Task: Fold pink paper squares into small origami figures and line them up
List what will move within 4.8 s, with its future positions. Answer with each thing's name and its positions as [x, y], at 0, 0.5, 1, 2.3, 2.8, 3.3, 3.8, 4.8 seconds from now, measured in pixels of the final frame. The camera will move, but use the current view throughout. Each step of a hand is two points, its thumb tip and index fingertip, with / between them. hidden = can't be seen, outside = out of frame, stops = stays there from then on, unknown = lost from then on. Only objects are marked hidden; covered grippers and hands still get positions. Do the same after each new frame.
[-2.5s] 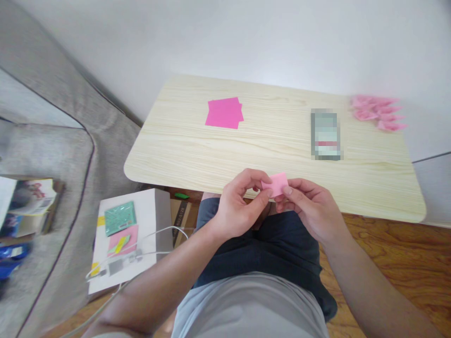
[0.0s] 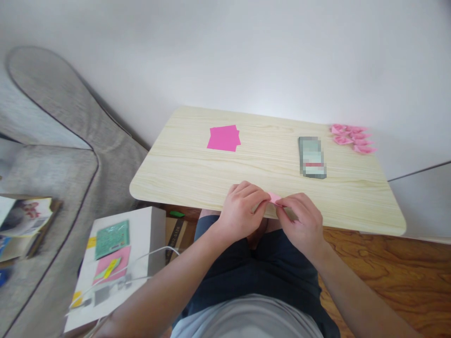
light pink folded origami paper: [274, 198] [269, 202] [272, 201] [263, 193] [265, 199] [268, 198] [268, 198] [268, 205]
left hand: [266, 202]/[271, 203] [259, 201]/[264, 201] [265, 200]/[265, 192] [254, 201]/[261, 196] [258, 205]/[260, 205] [263, 213]/[268, 207] [262, 211]/[268, 211] [264, 193]/[269, 181]
right hand: [281, 208]/[276, 206] [279, 211]/[272, 201] [276, 199]/[272, 197] [276, 207]/[271, 204] [277, 214]/[273, 212] [283, 208]/[277, 208] [294, 193]/[283, 186] [279, 210]/[276, 192]

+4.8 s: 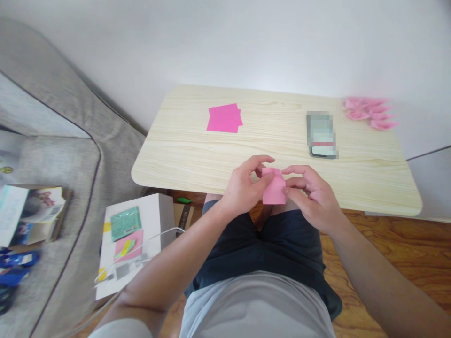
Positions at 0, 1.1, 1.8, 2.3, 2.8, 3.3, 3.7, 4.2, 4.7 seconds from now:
light pink folded origami paper: [273, 187] [279, 183] [279, 180] [277, 180] [277, 180] [278, 181] [279, 182] [280, 187] [283, 191]
left hand: [269, 174]/[275, 161] [269, 191]/[271, 193] [270, 185]/[267, 186] [270, 184]/[264, 187] [269, 183]/[262, 188] [262, 185]/[268, 182] [262, 185]/[272, 184] [268, 177]/[271, 177] [275, 189]/[276, 190]
right hand: [285, 191]/[282, 173] [282, 198]/[281, 194] [280, 190]/[283, 191] [281, 190]/[284, 192] [280, 191]/[277, 185] [282, 193]/[275, 187] [283, 204]/[276, 193] [289, 204]/[282, 194] [290, 205]/[284, 199]

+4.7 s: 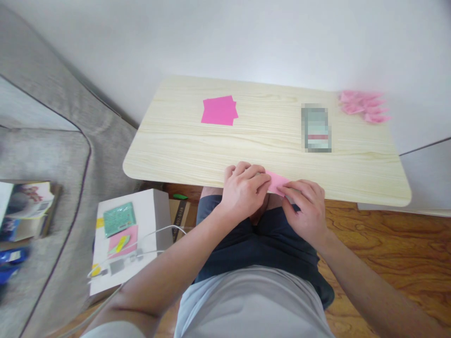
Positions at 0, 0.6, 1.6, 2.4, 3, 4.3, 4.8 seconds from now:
left hand: [269, 181]/[271, 182] [271, 182]/[270, 182] [271, 184]/[270, 183] [270, 184]/[270, 182] [271, 186]/[275, 182] [269, 192]/[273, 188] [269, 191]/[270, 191]
right hand: [285, 197]/[279, 191] [280, 182]/[278, 182] [276, 180]/[280, 181] [278, 185]/[276, 180] [279, 194]/[278, 181] [276, 198]/[279, 180] [282, 202]/[283, 187]

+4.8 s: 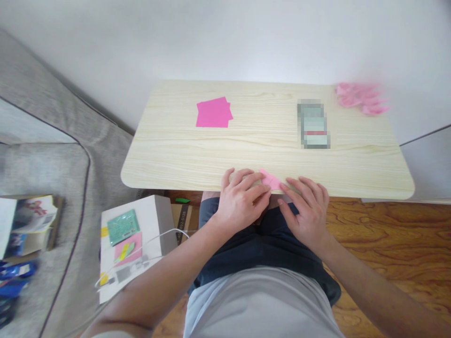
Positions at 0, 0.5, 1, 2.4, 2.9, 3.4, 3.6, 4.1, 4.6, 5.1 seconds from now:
left hand: [268, 192]/[269, 192] [267, 181]/[270, 184] [264, 193]/[269, 188] [266, 194]/[267, 190] [265, 194]/[266, 190] [266, 194]/[266, 192] [266, 194]/[266, 191] [267, 194]/[266, 191] [267, 188]/[261, 193] [261, 187]/[261, 189]
right hand: [283, 201]/[282, 187] [281, 202]/[277, 192] [278, 195]/[275, 189] [279, 196]/[275, 188] [279, 195]/[276, 189] [279, 194]/[276, 189] [279, 194]/[276, 189] [278, 194]/[275, 189] [278, 191]/[278, 189] [278, 187]/[277, 187]

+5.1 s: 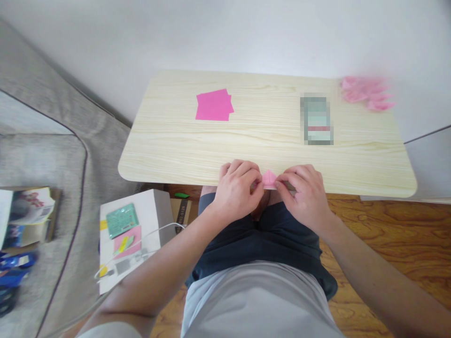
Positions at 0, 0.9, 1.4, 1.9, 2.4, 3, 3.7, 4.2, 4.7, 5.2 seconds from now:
light pink folded origami paper: [269, 179] [271, 180] [271, 179] [270, 179] [270, 178] [270, 181] [271, 189] stops
left hand: [261, 182]/[261, 185] [260, 183]/[259, 185] [259, 182]/[258, 184] [256, 180]/[260, 179] [255, 185]/[270, 184] [255, 191]/[266, 189] [264, 189]/[264, 190] [264, 185]/[264, 185] [262, 184]/[263, 184] [267, 193]/[263, 185]
right hand: [278, 183]/[277, 183] [284, 186]/[282, 182] [285, 181]/[286, 183] [286, 179]/[288, 180] [285, 185]/[274, 184] [284, 195]/[277, 184] [285, 187]/[282, 185] [286, 188]/[285, 185] [288, 191]/[285, 186] [287, 189]/[284, 188]

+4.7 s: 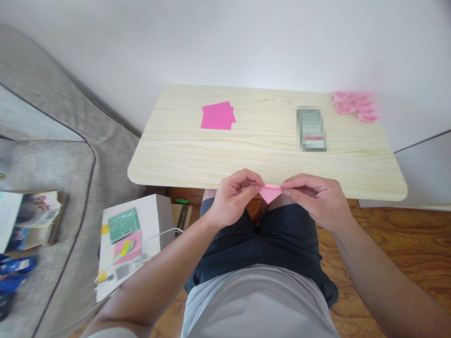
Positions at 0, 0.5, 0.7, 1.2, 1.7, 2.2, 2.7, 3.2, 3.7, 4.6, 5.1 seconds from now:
light pink folded origami paper: [270, 192] [271, 192] [270, 193] [271, 190] [271, 188] [270, 187] [265, 178] [261, 138] [249, 116] [246, 114] [251, 105]
left hand: [261, 186]/[263, 186] [266, 193]/[263, 186] [275, 195]/[271, 192] [271, 188]/[272, 189] [268, 188]/[271, 187] [270, 184]/[273, 186] [260, 175]/[262, 179] [255, 128]/[254, 133] [250, 101]/[246, 109] [244, 98]/[241, 108] [251, 100]/[249, 110]
right hand: [285, 192]/[282, 188] [285, 190]/[282, 190] [283, 193]/[278, 194] [281, 188]/[284, 180] [281, 184]/[283, 179] [276, 183]/[275, 180] [277, 177]/[276, 176] [271, 140]/[270, 144] [250, 110]/[253, 124] [255, 118]/[256, 126] [257, 110]/[260, 120]

